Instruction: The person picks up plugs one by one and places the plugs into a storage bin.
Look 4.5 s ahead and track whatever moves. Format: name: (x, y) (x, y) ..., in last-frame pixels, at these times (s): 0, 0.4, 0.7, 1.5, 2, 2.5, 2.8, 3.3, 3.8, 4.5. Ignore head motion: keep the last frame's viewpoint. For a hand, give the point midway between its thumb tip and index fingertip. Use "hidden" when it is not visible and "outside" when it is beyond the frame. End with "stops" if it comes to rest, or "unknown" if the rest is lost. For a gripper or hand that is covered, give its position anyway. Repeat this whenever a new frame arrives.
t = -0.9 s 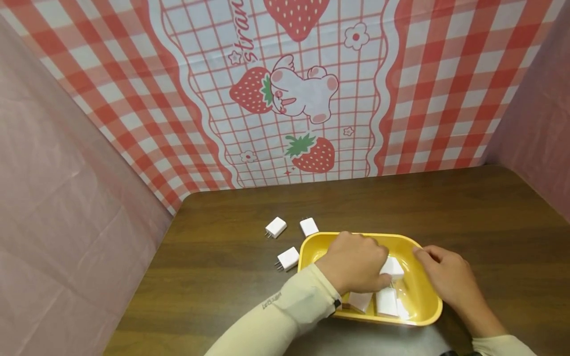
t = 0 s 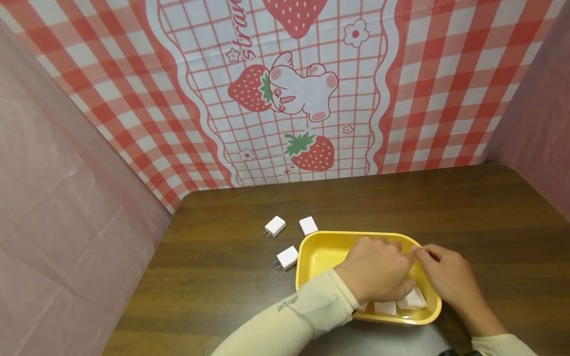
left hand: (406, 273) (399, 265) (380, 254) (345, 246) (319, 233) (295, 231) (290, 235) (286, 239) (295, 252) (297, 256)

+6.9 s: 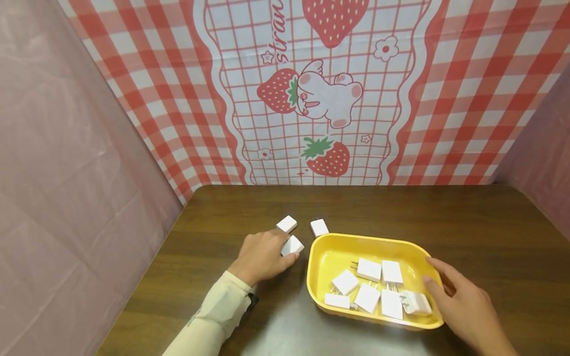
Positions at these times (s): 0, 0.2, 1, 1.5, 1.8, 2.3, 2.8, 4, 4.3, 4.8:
white plug adapter: (292, 246) (294, 243) (331, 245) (354, 255) (362, 255) (372, 252) (389, 258) (393, 267) stops
left hand: (297, 249) (300, 246) (337, 246) (356, 259) (362, 259) (373, 255) (387, 261) (342, 221) (331, 219) (324, 224)

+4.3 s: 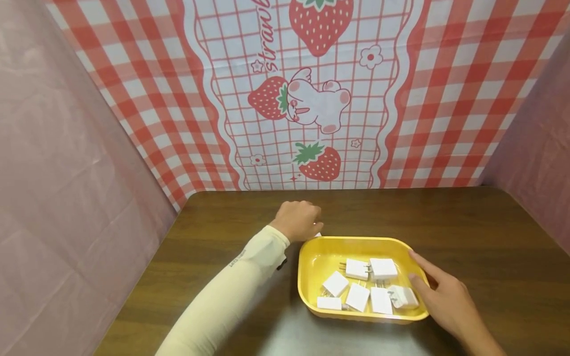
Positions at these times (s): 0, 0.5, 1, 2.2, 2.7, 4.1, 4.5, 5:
white plug adapter: (317, 234) (315, 233) (316, 230) (311, 226) (311, 222) (315, 228) (314, 236) (318, 250)
left hand: (323, 222) (316, 227) (321, 231) (316, 230) (315, 223) (320, 229) (320, 237) (324, 250)

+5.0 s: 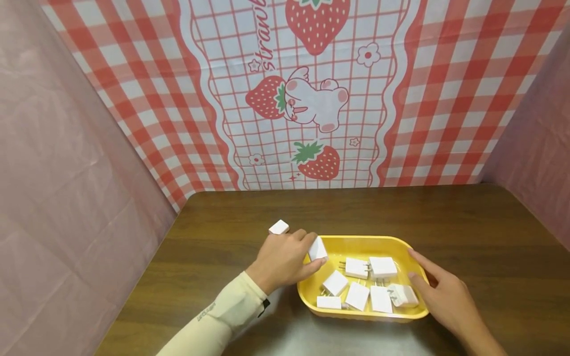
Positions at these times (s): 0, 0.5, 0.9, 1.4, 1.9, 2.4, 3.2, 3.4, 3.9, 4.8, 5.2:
white plug adapter: (317, 249) (319, 260) (321, 267) (314, 272) (314, 279) stops
left hand: (323, 250) (326, 260) (326, 268) (324, 269) (320, 256) (302, 245) (278, 240) (277, 237) (284, 227) (287, 231) (283, 234)

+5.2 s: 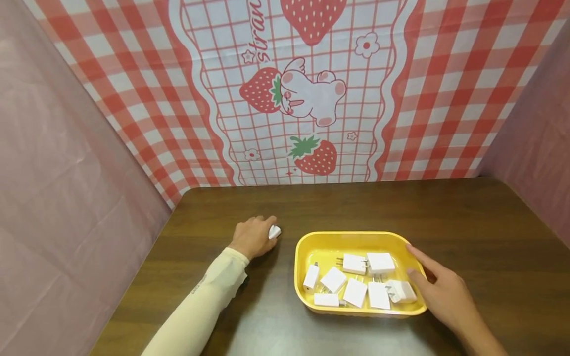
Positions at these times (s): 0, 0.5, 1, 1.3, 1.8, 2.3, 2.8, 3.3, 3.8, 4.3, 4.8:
white plug adapter: (273, 232) (271, 232) (271, 230) (277, 225) (295, 226) (311, 238) (325, 246) (330, 252) (351, 280) stops
left hand: (280, 231) (277, 232) (278, 229) (284, 223) (304, 224) (321, 235) (335, 242) (341, 248) (344, 254) (339, 249) (319, 240)

